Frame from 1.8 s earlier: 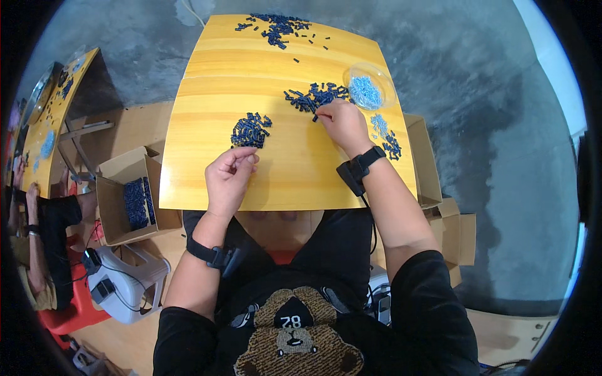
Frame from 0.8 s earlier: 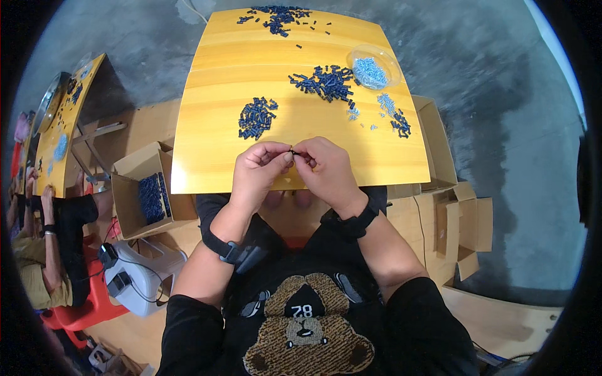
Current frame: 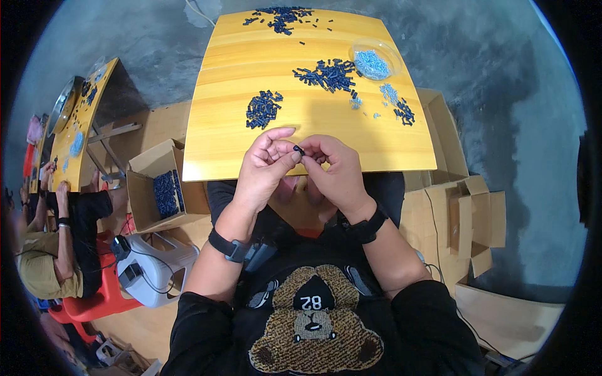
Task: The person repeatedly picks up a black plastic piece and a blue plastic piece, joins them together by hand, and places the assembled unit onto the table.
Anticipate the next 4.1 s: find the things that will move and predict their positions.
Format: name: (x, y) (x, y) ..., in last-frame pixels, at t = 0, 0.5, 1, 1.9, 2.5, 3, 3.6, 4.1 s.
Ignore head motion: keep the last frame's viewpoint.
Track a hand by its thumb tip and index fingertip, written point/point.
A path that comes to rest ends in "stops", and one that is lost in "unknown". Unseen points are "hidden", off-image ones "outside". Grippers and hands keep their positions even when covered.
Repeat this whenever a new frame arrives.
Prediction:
black plastic shell piece: (299, 150) (295, 155) (301, 170) (311, 168) (290, 135) (292, 147) (295, 146) (305, 155)
left hand: (296, 152)/(294, 133) (297, 159)/(295, 139) (295, 171)/(298, 152) (304, 166)/(307, 165) (291, 140)/(291, 139) (291, 153)/(291, 149) (293, 151)/(293, 147) (302, 163)/(303, 157)
right hand: (304, 158)/(305, 149) (302, 165)/(302, 156) (302, 181)/(298, 166) (311, 177)/(314, 167) (367, 143)/(369, 140) (369, 113)/(372, 114) (354, 119)/(356, 119) (317, 155)/(316, 155)

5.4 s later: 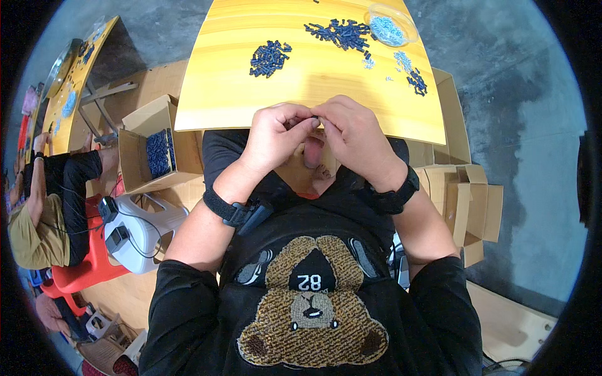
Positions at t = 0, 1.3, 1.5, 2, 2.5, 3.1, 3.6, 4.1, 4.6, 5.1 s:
black plastic shell piece: (315, 118) hidden hidden (268, 81) (269, 85) (282, 87) (295, 93) (302, 101) (306, 110) (306, 118)
small light blue plastic insert: hidden hidden hidden (270, 81) (272, 86) (285, 87) (298, 93) hidden hidden hidden
narrow black plastic clip piece: hidden hidden hidden hidden (290, 58) (290, 98) (301, 100) (308, 98) (309, 108) (310, 117)
left hand: (313, 123)/(314, 117) (313, 123)/(318, 124) (309, 120)/(312, 121) (266, 84)/(267, 84) (269, 91)/(271, 88) (279, 90)/(280, 88) (295, 98)/(296, 95) (299, 107)/(303, 103) (302, 113)/(306, 111) (305, 121)/(307, 123)
right hand: (326, 121)/(320, 114) (320, 130)/(324, 124) (315, 128)/(317, 119) (299, 64)/(302, 64) (294, 58)/(299, 58) (299, 101)/(300, 99) (304, 102)/(303, 102) (316, 98)/(314, 95) (317, 108)/(316, 107) (317, 115)/(314, 113)

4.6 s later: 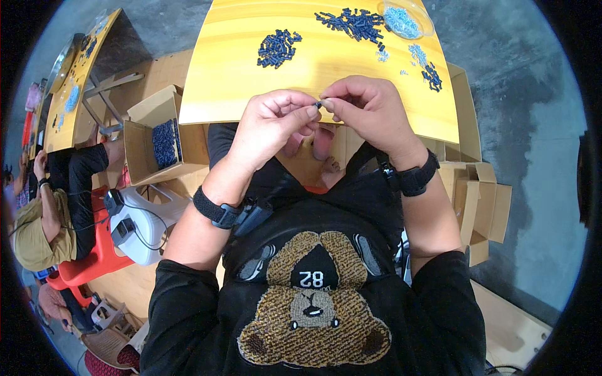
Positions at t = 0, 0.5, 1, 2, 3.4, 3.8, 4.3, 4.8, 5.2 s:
black plastic shell piece: (317, 104) (317, 113) (312, 110) (303, 99) hidden hidden hidden hidden hidden
narrow black plastic clip piece: (320, 102) (321, 112) (314, 108) (304, 97) hidden hidden hidden hidden hidden
left hand: (313, 108)/(317, 105) (316, 116)/(318, 118) (312, 115)/(314, 117) (298, 103)/(307, 106) (300, 125)/(310, 126) (302, 122)/(312, 121) (306, 118)/(312, 114) (270, 128)/(278, 130) (137, 144)/(147, 140)
right hand: (329, 103)/(328, 101) (329, 111)/(326, 108) (322, 105)/(322, 110) (306, 116)/(307, 93) (310, 134)/(318, 128) (312, 131)/(320, 131) (312, 126)/(318, 125) (325, 124)/(336, 119) (331, 109)/(337, 109)

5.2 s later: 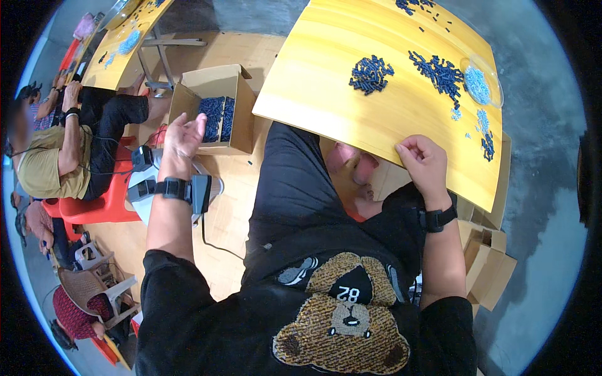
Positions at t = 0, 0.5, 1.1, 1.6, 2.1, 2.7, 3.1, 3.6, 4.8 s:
black plastic shell piece: hidden hidden hidden hidden (456, 105) (457, 109) (406, 139) (408, 149) (403, 136)
left hand: (189, 112)/(202, 112) (328, 67)/(331, 59) (369, 109)/(373, 104) (364, 107)/(367, 101) (364, 108)/(368, 101) (365, 112)/(369, 105) (373, 111)/(378, 107) (402, 152)/(405, 148) (398, 137)/(399, 138)
right hand: (400, 149)/(404, 150) (398, 150)/(401, 150) (398, 150)/(401, 151) (448, 126)/(447, 126) (458, 108)/(462, 111) (456, 115)/(462, 117) (406, 150)/(417, 140) (411, 163)/(420, 150) (426, 164)/(433, 154)

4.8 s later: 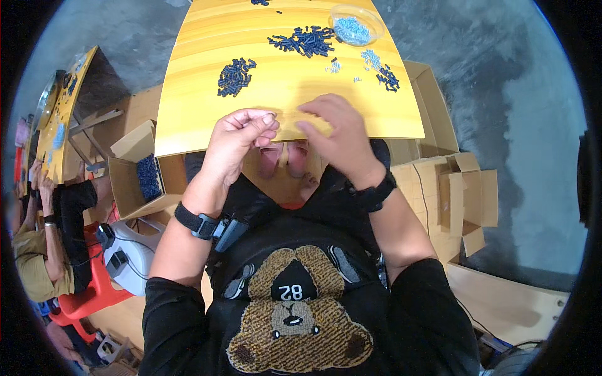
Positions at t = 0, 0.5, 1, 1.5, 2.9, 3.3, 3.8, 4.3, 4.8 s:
black plastic shell piece: (275, 115) (259, 95) (262, 98) (262, 98) (260, 98) (260, 97) (261, 96) (282, 119) (288, 129)
small light blue plastic insert: hidden hidden hidden hidden hidden hidden (352, 80) (286, 117) (289, 126)
left hand: (269, 118)/(274, 118) (258, 98)/(260, 97) (261, 103)/(263, 101) (261, 102)/(263, 99) (260, 103)/(261, 99) (261, 103)/(262, 100) (261, 101)/(262, 98) (280, 127)/(286, 121) (285, 137)/(289, 130)
right hand: (305, 126)/(307, 114) (347, 101)/(347, 99) (337, 70)/(334, 69) (336, 69)/(334, 69) (333, 90)/(337, 90) (352, 84)/(356, 84) (352, 90)/(354, 85) (294, 116)/(292, 112) (295, 123)/(293, 122)

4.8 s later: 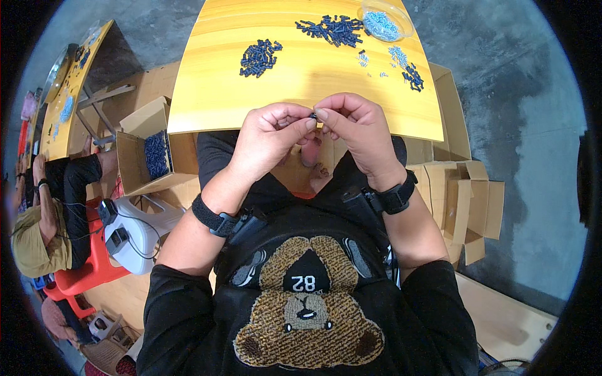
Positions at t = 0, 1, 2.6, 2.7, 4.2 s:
black plastic shell piece: (313, 116) (293, 108) hidden hidden (289, 112)
small light blue plastic insert: (315, 113) (294, 101) hidden hidden (291, 109)
left hand: (310, 124)/(314, 117) (290, 117)/(294, 110) (292, 119)/(297, 118) (292, 120)/(297, 119) (288, 122)/(291, 114)
right hand: (322, 111)/(319, 109) (301, 101)/(298, 101) (300, 112)/(300, 114) (300, 113)/(301, 115) (295, 105)/(293, 105)

